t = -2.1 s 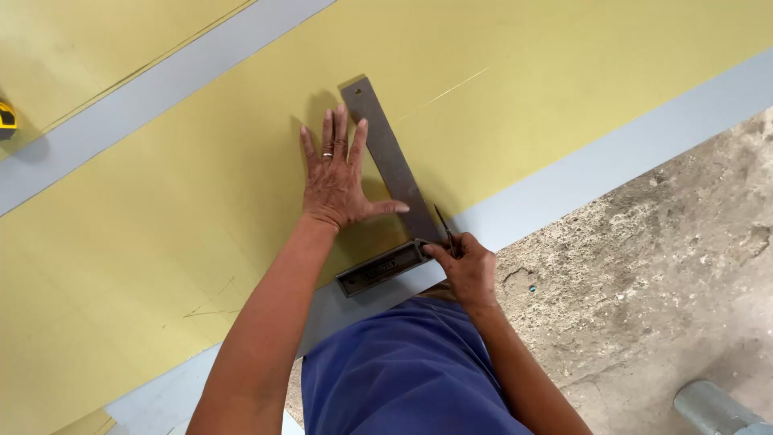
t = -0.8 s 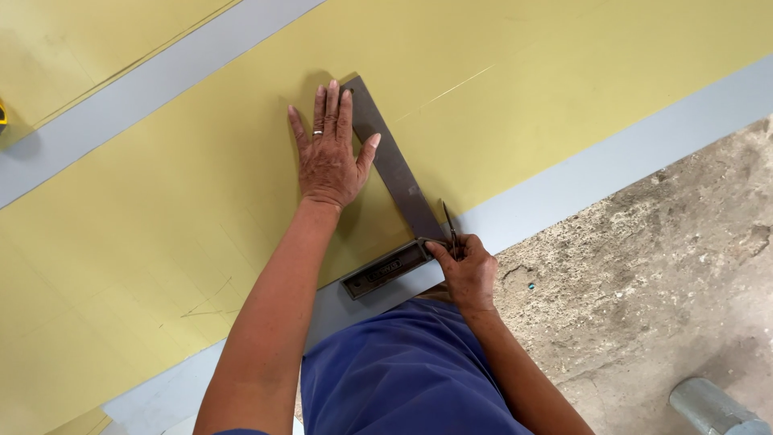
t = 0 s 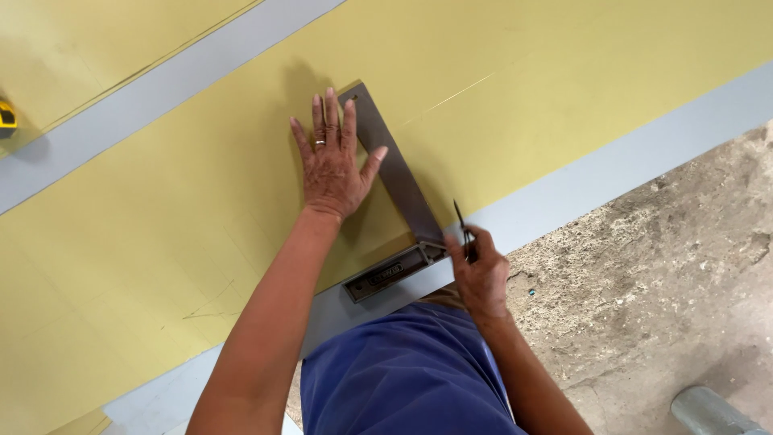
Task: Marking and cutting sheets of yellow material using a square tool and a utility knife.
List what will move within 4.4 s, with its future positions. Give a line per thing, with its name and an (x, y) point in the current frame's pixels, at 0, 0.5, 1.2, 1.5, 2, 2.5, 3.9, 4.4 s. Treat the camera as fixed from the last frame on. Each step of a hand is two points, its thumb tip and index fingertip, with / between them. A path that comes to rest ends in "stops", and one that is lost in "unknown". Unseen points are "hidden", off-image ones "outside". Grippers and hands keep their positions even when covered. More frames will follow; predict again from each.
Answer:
thin dark scribing knife: (465, 231) (405, 154) (447, 242) (459, 247) (465, 241) (466, 258) (432, 268) (432, 269)
left hand: (384, 149)/(346, 100) (409, 243)/(379, 148) (409, 240)/(378, 147) (412, 242)/(378, 150) (419, 237)/(389, 140) (392, 156)/(340, 83) (368, 127)/(345, 92) (371, 127)/(348, 90)
right hand: (442, 244)/(463, 234) (411, 165)/(404, 149) (458, 257)/(443, 240) (441, 263)/(456, 252) (444, 252)/(457, 253) (437, 269)/(451, 276) (416, 273)/(412, 294) (415, 273)/(412, 295)

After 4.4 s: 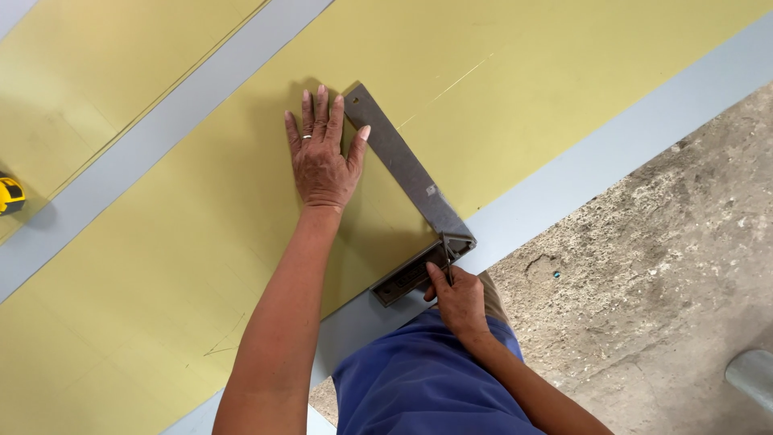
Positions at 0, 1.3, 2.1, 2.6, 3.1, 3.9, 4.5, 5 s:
thin dark scribing knife: (447, 261) (447, 184) (440, 188) (474, 244) (454, 244) (430, 265) stops
left hand: (365, 127)/(338, 94) (424, 214)/(374, 136) (425, 230)/(386, 147) (430, 232)/(386, 148) (424, 229)/(382, 144) (389, 152)/(324, 71) (381, 143)/(344, 88) (380, 142)/(349, 86)
right hand: (430, 266)/(430, 289) (449, 200)/(447, 175) (455, 200)/(444, 196) (458, 262)/(474, 253) (438, 255)/(446, 266) (422, 273)/(429, 295) stops

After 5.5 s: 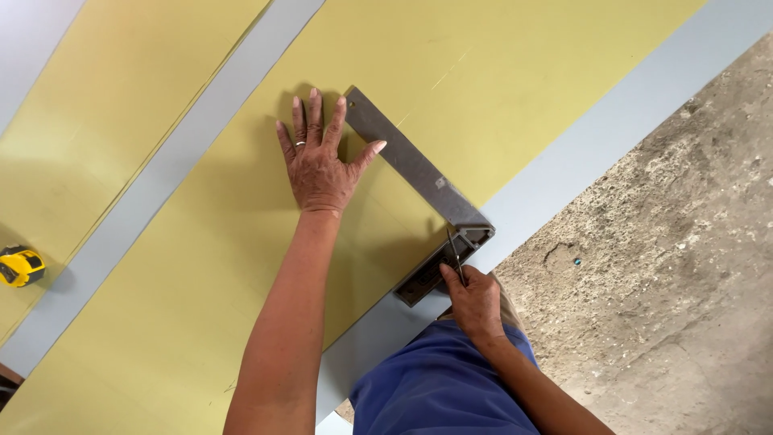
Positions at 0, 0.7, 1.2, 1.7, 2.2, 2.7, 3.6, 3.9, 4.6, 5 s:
metal try square with black handle: (423, 178) (420, 177) (423, 173) (417, 174) (415, 206) (434, 199) (448, 188) stops
thin dark scribing knife: (457, 259) (458, 260) (420, 137) (440, 162) (493, 247) (477, 253) (499, 247) (500, 239) stops
left hand: (381, 144)/(342, 97) (378, 144)/(335, 97) (441, 208)/(394, 140) (436, 208)/(388, 139) (434, 239)/(386, 170) (422, 207)/(366, 130) (435, 188)/(386, 118) (437, 182)/(373, 112) stops
right hand: (443, 268)/(454, 293) (447, 269)/(458, 289) (430, 144)/(420, 134) (452, 169)/(447, 167) (489, 259)/(487, 248) (468, 269)/(487, 291) (486, 260)/(500, 283) (487, 257)/(498, 281) stops

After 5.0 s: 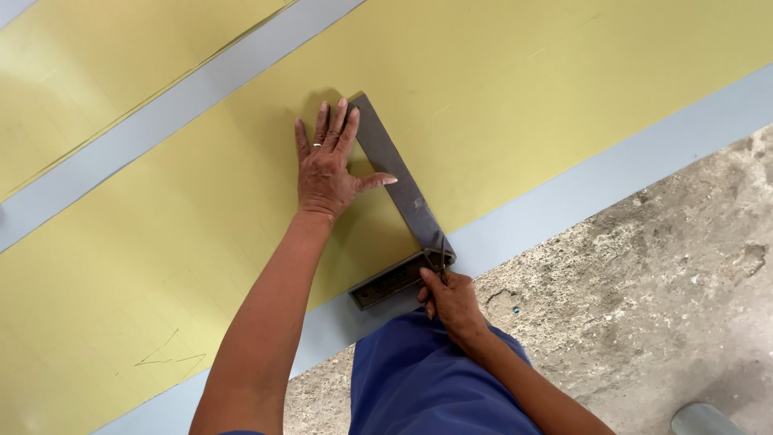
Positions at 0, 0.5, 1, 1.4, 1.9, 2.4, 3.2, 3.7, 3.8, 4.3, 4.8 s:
thin dark scribing knife: (442, 260) (446, 261) (443, 262) (439, 260) (439, 257) (416, 187) (432, 240) (447, 259) (446, 258) (460, 248) (439, 258)
left hand: (393, 186)/(352, 110) (393, 186)/(351, 112) (392, 184)/(348, 112) (410, 214)/(369, 145) (411, 226)/(374, 142) (404, 234)/(371, 150) (400, 235)/(365, 150) (407, 232)/(370, 147) (407, 232)/(371, 146) (417, 224)/(376, 138) (393, 144)/(353, 87)
right hand: (424, 271)/(424, 292) (427, 271)/(425, 288) (424, 271)/(425, 290) (421, 268)/(422, 287) (421, 266)/(418, 282) (425, 202)/(420, 176) (450, 261)/(439, 239) (436, 272)/(452, 267) (429, 272)/(443, 272) (445, 257)/(452, 271) (424, 269)/(429, 284)

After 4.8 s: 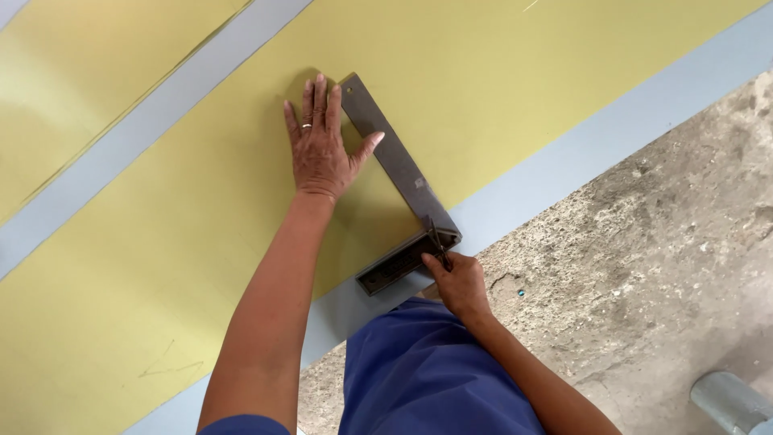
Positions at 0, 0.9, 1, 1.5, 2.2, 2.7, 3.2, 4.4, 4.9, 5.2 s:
wide yellow sheet: (405, 121) (425, 112) (422, 112) (404, 111) stops
left hand: (380, 136)/(333, 83) (393, 137)/(346, 90) (388, 140)/(343, 93) (383, 132)/(350, 89) (359, 121)/(323, 78) (361, 126)/(337, 84) (367, 119)/(342, 78) (372, 143)/(359, 89) stops

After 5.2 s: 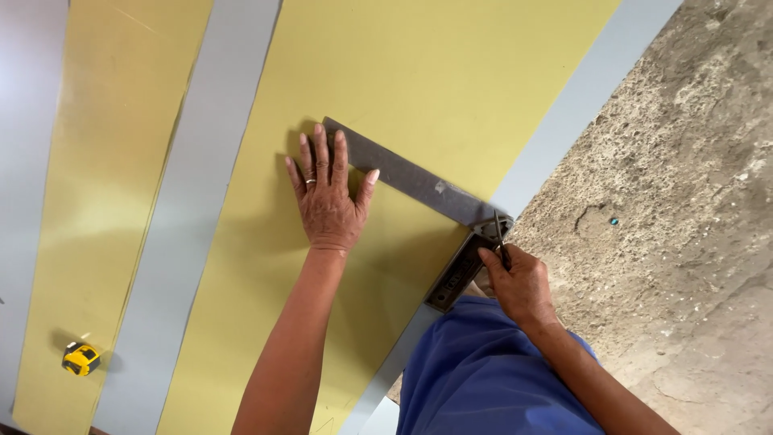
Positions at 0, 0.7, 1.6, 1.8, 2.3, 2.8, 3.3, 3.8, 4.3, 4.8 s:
metal try square with black handle: (422, 185) (421, 186) (422, 189) (422, 189) (421, 187) (420, 185) (414, 184) (407, 179) (403, 176) (411, 182)
thin dark scribing knife: (501, 242) (500, 244) (503, 244) (504, 244) (506, 243) (502, 239) (496, 237) (404, 164) (391, 149) (483, 201)
left hand: (374, 171)/(337, 130) (375, 171)/(335, 131) (374, 176)/(325, 138) (375, 174)/(327, 136) (375, 172)/(332, 133) (374, 170)/(332, 131) (433, 197)/(344, 145) (434, 203)/(345, 142) (438, 201)/(346, 140) (435, 201)/(339, 142)
right hand: (484, 252)/(488, 267) (483, 255)/(488, 268) (484, 256)/(490, 272) (484, 256)/(489, 270) (485, 253)/(492, 272) (482, 250)/(488, 269) (479, 248)/(482, 261) (422, 179)/(413, 158) (416, 160)/(405, 161) (518, 218)/(492, 207)

